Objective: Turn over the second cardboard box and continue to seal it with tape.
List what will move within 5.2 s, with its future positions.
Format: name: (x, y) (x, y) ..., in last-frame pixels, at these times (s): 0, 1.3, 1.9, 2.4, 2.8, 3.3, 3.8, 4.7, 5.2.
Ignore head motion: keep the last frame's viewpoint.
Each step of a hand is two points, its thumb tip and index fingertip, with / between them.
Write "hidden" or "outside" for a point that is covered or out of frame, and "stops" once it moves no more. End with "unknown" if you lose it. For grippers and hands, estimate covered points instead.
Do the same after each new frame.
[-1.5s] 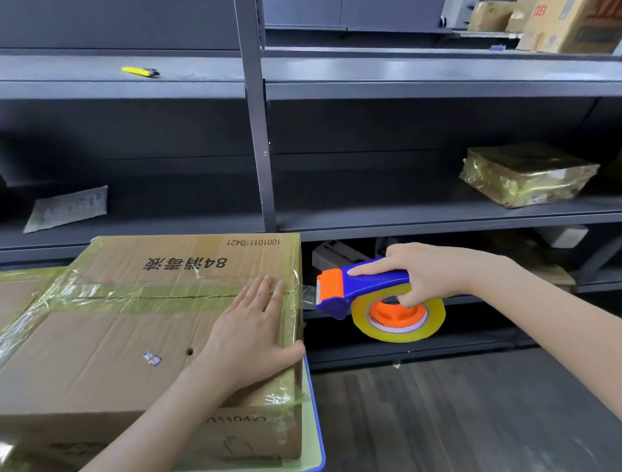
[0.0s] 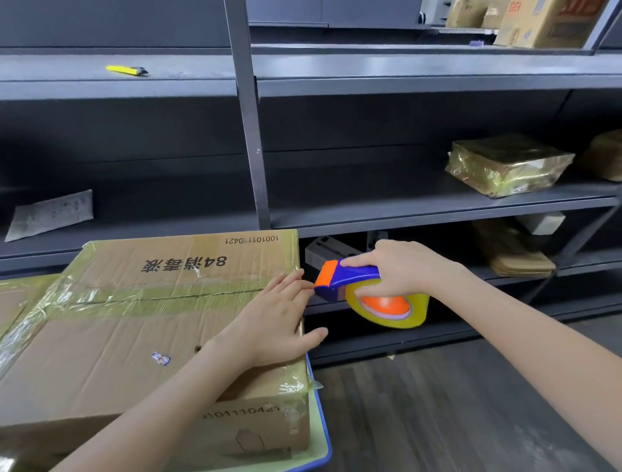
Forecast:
blue and orange tape dispenser with yellow tape roll: (371, 290) (82, 283) (107, 297) (107, 297) (107, 297) (107, 297) (107, 297) (76, 285) (58, 286)
large cardboard box printed with 84消毒液: (170, 336) (175, 345) (183, 347) (203, 351) (223, 337) (186, 342) (194, 347) stops
left hand: (327, 322)/(322, 282) (61, 301)/(85, 273) (53, 311)/(78, 281) (85, 374)/(72, 339) (91, 330)/(109, 291) (112, 375)/(102, 384) (118, 326)/(82, 292) (102, 322)/(115, 295) (36, 289)/(48, 299)
right hand: (351, 285)/(332, 255) (149, 323)/(132, 278) (104, 371)/(112, 351) (188, 342)/(183, 315) (78, 435)/(118, 343) (186, 414)/(143, 348) (182, 304)/(170, 276) (128, 241)/(149, 264) (85, 202)/(130, 236)

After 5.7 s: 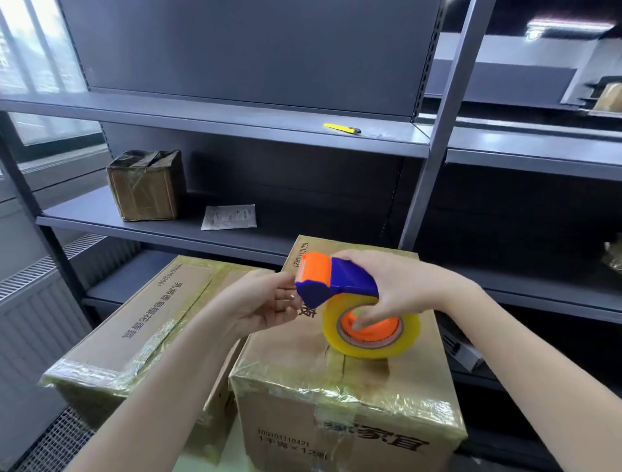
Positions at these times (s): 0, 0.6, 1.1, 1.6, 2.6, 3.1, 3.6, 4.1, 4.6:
blue and orange tape dispenser with yellow tape roll: (360, 302) (356, 325) (410, 429) (410, 438) (389, 417) (398, 420) (406, 406) (401, 398) (518, 392)
left hand: (302, 282)/(305, 288) (290, 297)/(286, 302) (287, 342)/(280, 362) (229, 343)/(225, 351) (236, 363)/(227, 387) (217, 383)/(235, 373) (317, 396)/(306, 364) (307, 385)/(295, 353) (316, 390)/(298, 351)
right hand: (346, 324)/(327, 257) (343, 319)/(297, 260) (363, 392)/(310, 318) (364, 400)/(312, 344) (346, 397)/(303, 352) (344, 400)/(309, 352) (348, 390)/(314, 349) (352, 385)/(310, 339) (451, 389)/(390, 335)

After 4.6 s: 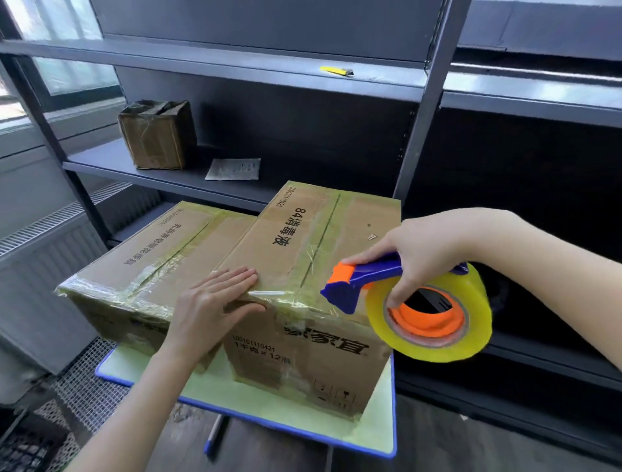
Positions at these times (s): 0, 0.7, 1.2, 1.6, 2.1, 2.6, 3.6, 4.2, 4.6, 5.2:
blue and orange tape dispenser with yellow tape roll: (413, 300) (403, 299) (401, 301) (465, 331) (466, 334) (458, 348) (459, 369) (445, 402) (447, 389) (371, 224)
left hand: (265, 306)/(258, 276) (307, 318)/(298, 287) (298, 315)/(293, 284) (301, 320)/(294, 285) (364, 330)/(364, 305) (343, 320)/(343, 300) (357, 340)/(370, 312) (358, 342)/(368, 316) (370, 346)/(363, 340) (334, 299)/(341, 284)
right hand: (374, 308)/(334, 262) (352, 298)/(324, 270) (365, 303)/(324, 262) (426, 331)/(380, 280) (429, 332)/(383, 283) (439, 343)/(383, 290) (426, 363)/(382, 320) (412, 386)/(374, 353) (415, 371)/(382, 336) (354, 229)/(362, 172)

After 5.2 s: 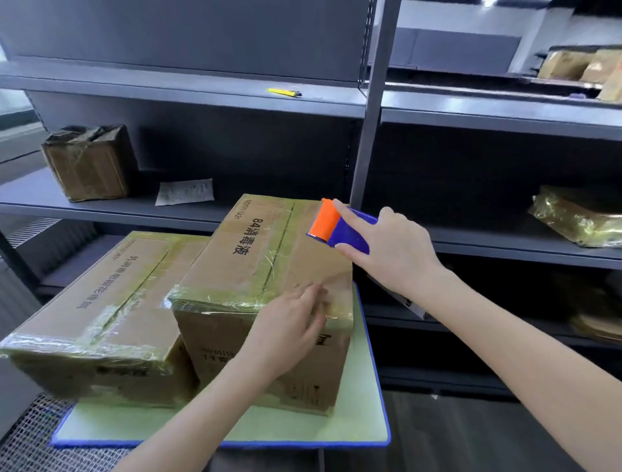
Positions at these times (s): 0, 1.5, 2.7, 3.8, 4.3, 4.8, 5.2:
blue and orange tape dispenser with yellow tape roll: (348, 230) (296, 248) stops
left hand: (324, 303)/(326, 288) (177, 305)/(182, 335) (189, 331)/(174, 338) (279, 322)/(282, 305) (311, 317)/(309, 299) (364, 316)/(357, 298) (367, 312)/(368, 298)
right hand: (334, 236)/(334, 185) (199, 303)/(186, 287) (192, 324)/(175, 292) (290, 321)/(284, 273) (346, 315)/(326, 279) (384, 291)/(357, 274) (371, 315)/(354, 272)

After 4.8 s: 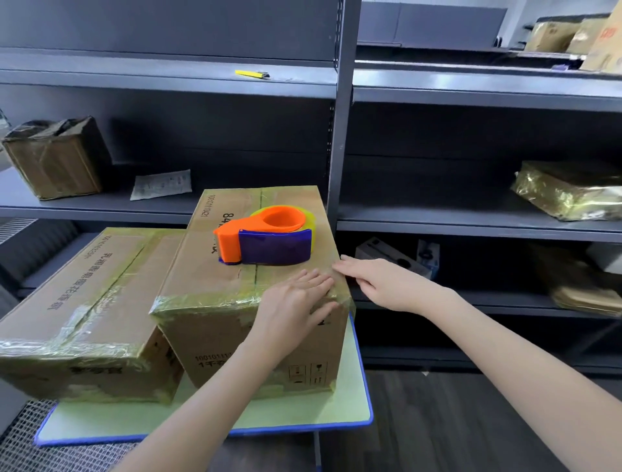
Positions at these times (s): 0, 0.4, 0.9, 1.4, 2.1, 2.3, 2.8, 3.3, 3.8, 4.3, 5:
left hand: (335, 302)/(329, 284) (339, 298)/(341, 284) (361, 309)/(341, 285) (355, 306)/(342, 289) (352, 293)/(345, 290) (347, 292)/(346, 288) (345, 295)/(339, 292) (318, 309)/(341, 283) (274, 302)/(276, 291) (201, 301)/(204, 283) (188, 300)/(189, 270)
right hand: (356, 276)/(330, 260) (345, 300)/(327, 258) (341, 305)/(331, 258) (355, 313)/(358, 320) (350, 329)/(352, 317) (342, 322)/(349, 327) (346, 309)/(341, 289) (341, 298)/(344, 256) (308, 306)/(302, 283) (262, 299)/(246, 278) (271, 263)/(278, 228)

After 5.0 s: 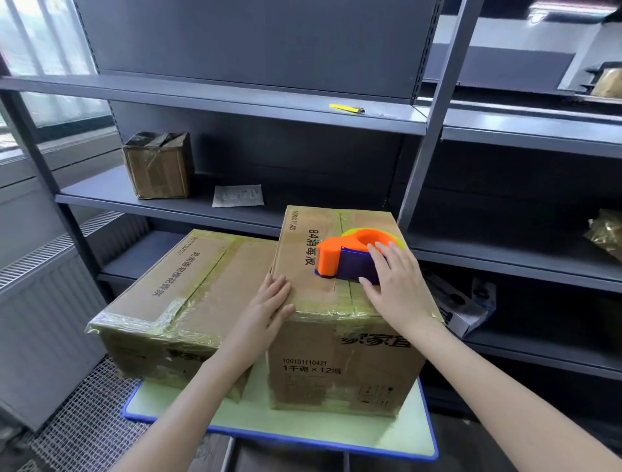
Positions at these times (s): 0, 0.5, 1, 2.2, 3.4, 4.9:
blue and orange tape dispenser with yellow tape roll: (360, 255) (360, 256) (388, 259) (402, 266) stops
large cardboard box printed with 84消毒液: (348, 305) (351, 306) (358, 304) (366, 307) (374, 319) (341, 312)
left hand: (293, 304)/(290, 276) (296, 314)/(292, 286) (340, 340)/(348, 323) (352, 323)/(327, 302) (332, 325)/(312, 306) (344, 344)/(316, 299)
right hand: (363, 281)/(373, 248) (368, 273)/(372, 244) (391, 275)/(400, 252) (355, 339)/(357, 296) (410, 326)/(413, 314) (382, 300)/(406, 276)

